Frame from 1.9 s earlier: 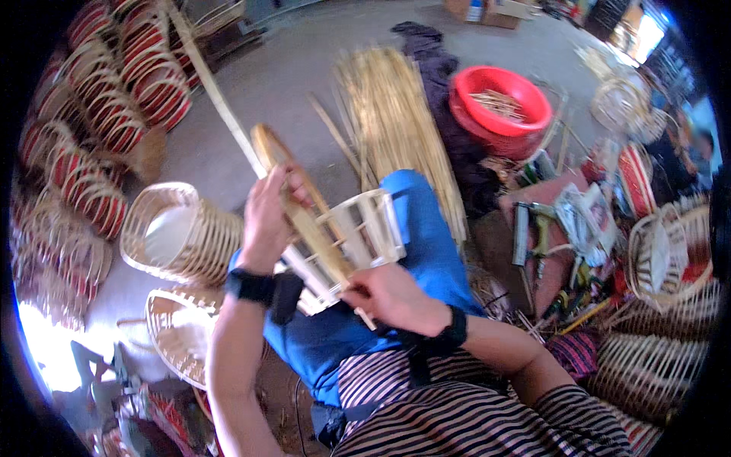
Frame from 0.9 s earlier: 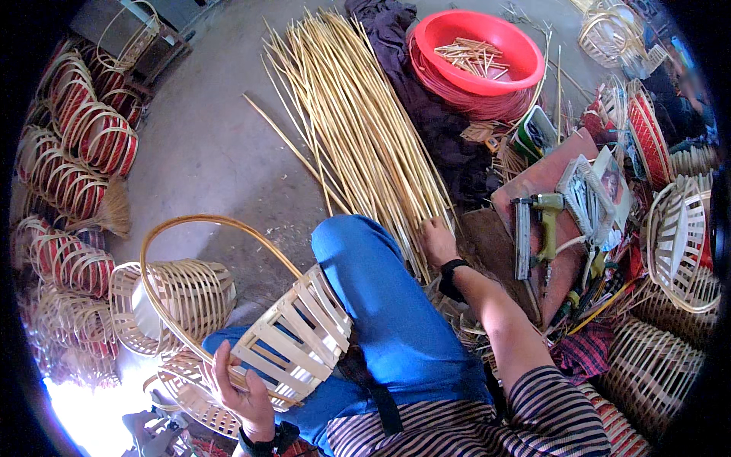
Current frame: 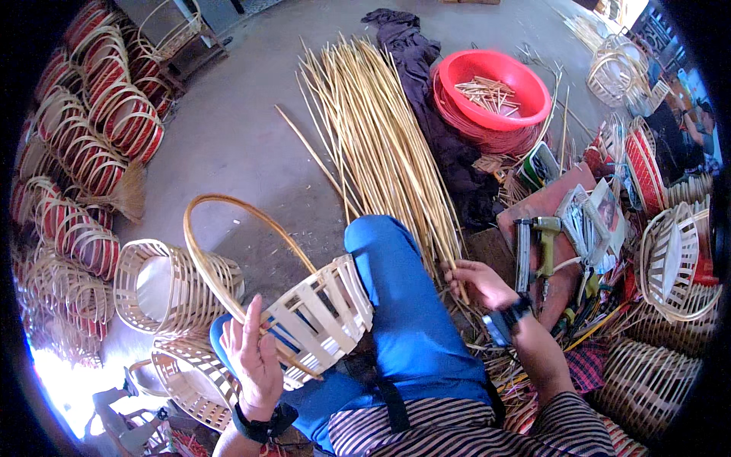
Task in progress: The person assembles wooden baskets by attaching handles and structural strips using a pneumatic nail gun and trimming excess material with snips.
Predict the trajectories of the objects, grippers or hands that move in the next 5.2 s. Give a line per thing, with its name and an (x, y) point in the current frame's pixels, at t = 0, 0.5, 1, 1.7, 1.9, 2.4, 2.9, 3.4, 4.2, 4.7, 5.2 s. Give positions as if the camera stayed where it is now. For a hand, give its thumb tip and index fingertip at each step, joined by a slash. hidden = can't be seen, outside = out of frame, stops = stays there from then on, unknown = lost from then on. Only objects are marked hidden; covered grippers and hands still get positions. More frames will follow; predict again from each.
slatted wooden basket with hoop handle: (314, 318) (327, 309) (328, 303) (309, 318) (321, 314) (314, 308) (319, 319) (328, 318) (338, 314) (328, 325) (329, 315)
long yellowish wooden strip: (425, 211) (252, 222) (237, 226) (162, 251) (179, 242) (176, 250) (182, 261) (255, 276) (279, 258) (241, 241) (233, 230)
yellow nail gun with black cap: (589, 290) hidden hidden hidden (574, 299) (582, 273) (584, 270) (570, 270) (434, 353) stops
left hand: (276, 329)/(260, 292) (312, 284)/(289, 247) (246, 204)/(273, 208) (306, 342)/(265, 283) (316, 339)/(273, 276) (302, 342)/(257, 278) (316, 340)/(273, 280) (345, 322)/(303, 264) (361, 308)/(314, 252) (312, 268)/(257, 233) (271, 241)/(251, 223)
right hand: (463, 259)/(456, 255) (356, 350)/(359, 351) (349, 335)/(366, 334) (510, 273)/(515, 268) (576, 272)/(589, 264) (571, 258)/(571, 266) (582, 267)/(594, 267) (561, 295)/(561, 262) (442, 371)/(428, 357) (443, 370)/(434, 355) (444, 372)/(434, 358)

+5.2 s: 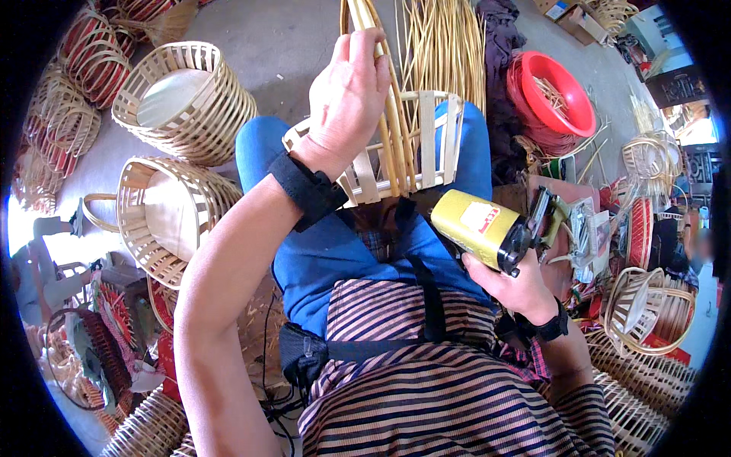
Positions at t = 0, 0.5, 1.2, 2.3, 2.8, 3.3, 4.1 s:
slatted wooden basket with hoop handle: (394, 146) (394, 150) (386, 167) (383, 174) (337, 162) (393, 104) (451, 77)
long yellowish wooden strip: (363, 23) (376, 25) (391, 47) (385, 45) outside outside (158, 68)
yellow nail gun with black cap: (477, 228) (463, 228) (495, 172) (471, 180) (544, 273) hidden hidden
olive-green nail gun with silver magazine: (551, 215) (551, 215) (551, 215) (551, 215) (551, 215) (538, 212) (576, 168)
left hand: (390, 51)/(387, 27) (406, 56)/(397, 29) (410, 54)/(428, 83) (412, 69)/(426, 94) outside outside (343, 2)/outside
right hand: (476, 251)/(473, 232) (466, 254)/(462, 226) (491, 200)/(490, 167) (466, 204)/(462, 170) (538, 277)/(557, 267) (536, 226)/(548, 221) (524, 178)/(518, 160)

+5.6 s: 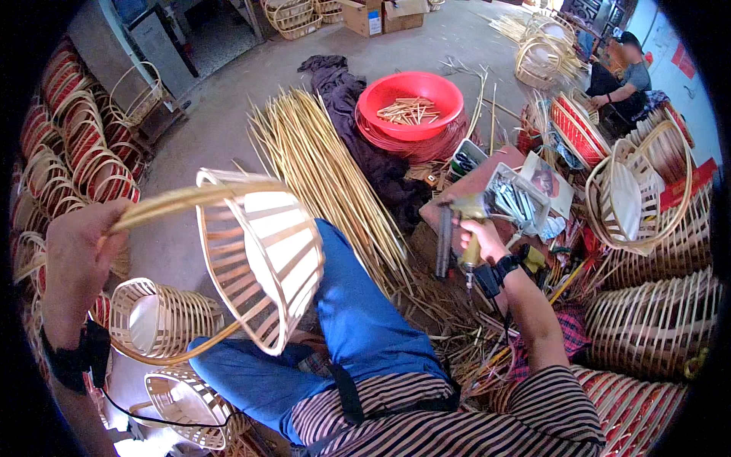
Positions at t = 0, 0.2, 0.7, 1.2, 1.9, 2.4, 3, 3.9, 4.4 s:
slatted wooden basket with hoop handle: (260, 257) (279, 296) (275, 297) (268, 307) (265, 302) (273, 289) (255, 327) (259, 326) (262, 325)
long yellowish wooden strip: (143, 211) (193, 237) (129, 180) (146, 267) (186, 242) (177, 240) (175, 259) (187, 262) (193, 242)
olive-green nail gun with silver magazine: (463, 225) (479, 234) (470, 231) (448, 225) (448, 225) (448, 225) (448, 225) (476, 227) (397, 227)
left hand: (131, 218)/(135, 191) (176, 233)/(181, 221) (237, 203)/(229, 197) (146, 267)/(129, 262) (195, 245)/(173, 203) (155, 269)/(150, 243) (162, 285)/(145, 245) (160, 294)/(151, 260) (178, 271)/(167, 237)
right hand: (469, 212)/(464, 209) (484, 220)/(483, 223) (303, 179)/(297, 165) (235, 226)/(261, 210) (242, 219)/(257, 162) (279, 160)/(305, 133) (247, 203)/(266, 187) (485, 224)/(493, 211) (401, 243)/(395, 228)

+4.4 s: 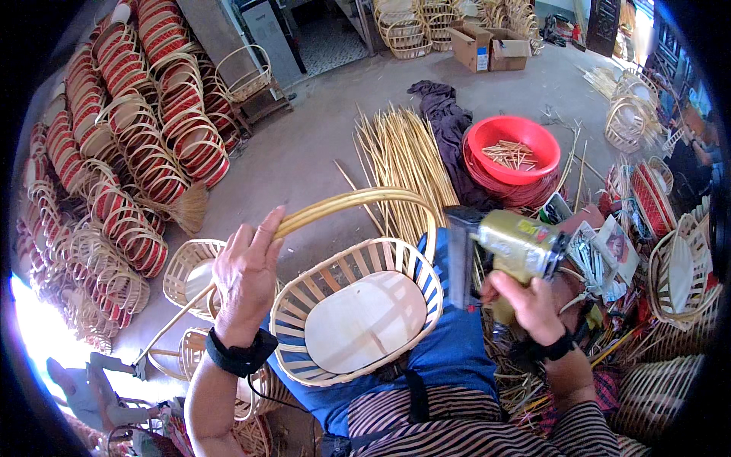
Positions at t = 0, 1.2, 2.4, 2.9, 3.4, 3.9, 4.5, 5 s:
slatted wooden basket with hoop handle: (356, 311) (343, 318) (361, 316) (362, 312) (353, 318) (361, 329) (374, 314) (377, 315)
long yellowish wooden strip: (311, 215) (317, 216) (261, 243) (316, 205) (289, 244) (288, 261) (324, 251) (302, 250)
olive-green nail gun with silver magazine: (505, 251) (407, 269) (377, 309) (375, 321) stops
left hand: (284, 237)/(286, 202) (314, 220)/(313, 185) (339, 192)/(337, 167) (319, 213)/(304, 200) (280, 256)/(261, 226) (305, 237)/(275, 222) (338, 275)/(328, 283) (303, 274)/(304, 268)
right hand: (502, 266)/(498, 253) (408, 298)/(404, 276) (394, 311)/(388, 293) (346, 225)/(336, 147) (346, 208)/(343, 169) (314, 303)/(267, 203) (340, 242)/(345, 195) (336, 273)/(316, 217)

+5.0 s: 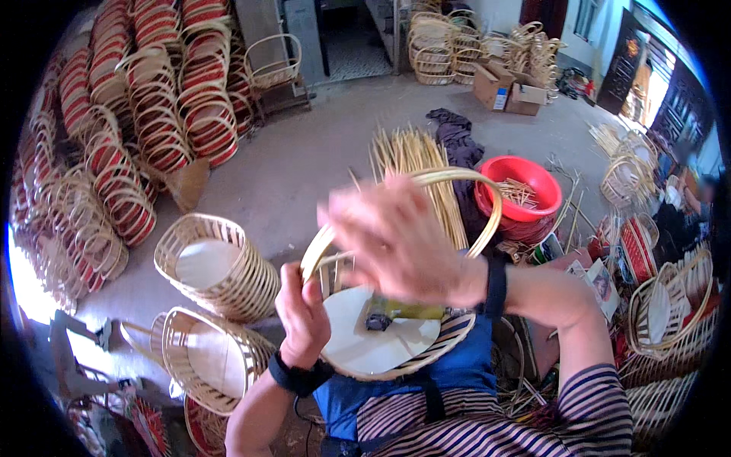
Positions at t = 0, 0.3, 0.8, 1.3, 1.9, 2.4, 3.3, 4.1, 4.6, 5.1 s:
slatted wooden basket with hoop handle: (388, 318) (395, 306) (397, 310) (403, 310) (401, 310) (401, 308) (398, 318) (365, 291) (360, 288) (374, 295)
long yellowish wooden strip: (322, 242) (393, 200) (390, 200) (397, 200) (391, 200) (394, 194) (392, 182) (357, 109) (310, 196) (337, 224)
yellow nail gun with black cap: hidden hidden hidden hidden hidden hidden hidden (573, 344) (559, 344) (588, 358)
olive-green nail gun with silver magazine: (397, 311) (398, 302) (474, 259) (519, 234) (520, 235) (525, 234) (422, 304) (540, 307) (547, 310) (547, 310)
left hand: (322, 267)/(318, 261) (329, 272)/(325, 265) (350, 256)/(340, 256) (360, 249)/(350, 254) (361, 244)/(351, 251) (370, 242)/(353, 244) (380, 223)/(359, 210) (281, 234)/(281, 251) (344, 239)/(314, 216) (393, 307)/(382, 246)
right hand: (358, 269)/(352, 210) (413, 313)/(408, 293) (480, 288)/(476, 260) (516, 259)/(505, 221) (515, 263)/(511, 233) (512, 267)/(502, 242) (448, 317)/(441, 248) (542, 297)/(540, 295) (557, 333)/(574, 329) (581, 337)/(586, 339)

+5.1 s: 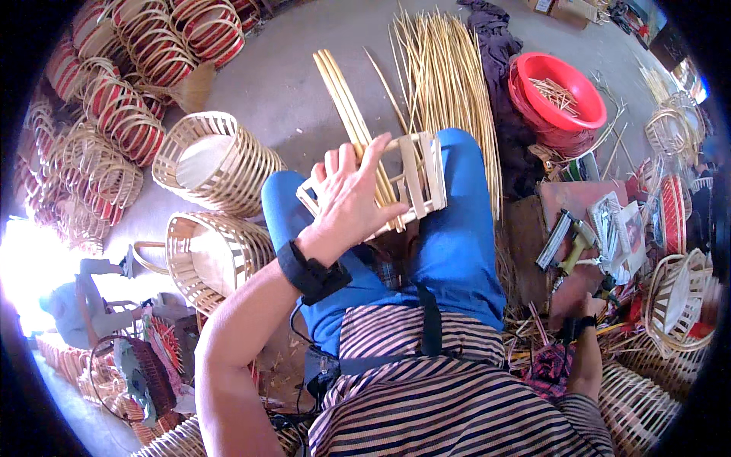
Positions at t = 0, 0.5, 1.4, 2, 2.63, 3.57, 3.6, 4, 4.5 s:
slatted wooden basket with hoop handle: (383, 185) (396, 183) (395, 192) (390, 204) (367, 189) (387, 173) (385, 174) (390, 177) (392, 178)
long yellowish wooden strip: (340, 103) (359, 91) (354, 93) (364, 94) (321, 59) (366, 70) (362, 68) (367, 65) (376, 63)
yellow nail gun with black cap: (598, 304) (498, 255) (493, 221) (464, 182) (578, 300) hidden hidden hidden hidden
white-handled snips: (585, 259) (585, 259) (585, 259) (585, 259) (585, 259) (527, 247) (509, 256) (484, 258) (460, 224)
left hand: (405, 200)/(394, 127) (423, 192)/(413, 122) (423, 185)/(366, 102) (422, 196)/(370, 112) (317, 127)/(307, 82) (389, 105)/(357, 70) (390, 105)/(357, 71) (413, 109)/(367, 73) (423, 107)/(373, 71)
right hand: (597, 277)/(601, 281) (503, 279)/(502, 259) (496, 250)/(492, 223) (483, 210)/(474, 192) (573, 301)/(592, 298) (559, 252)/(559, 246) (546, 259)/(547, 248) (489, 290)/(506, 246) (486, 250)/(480, 217)

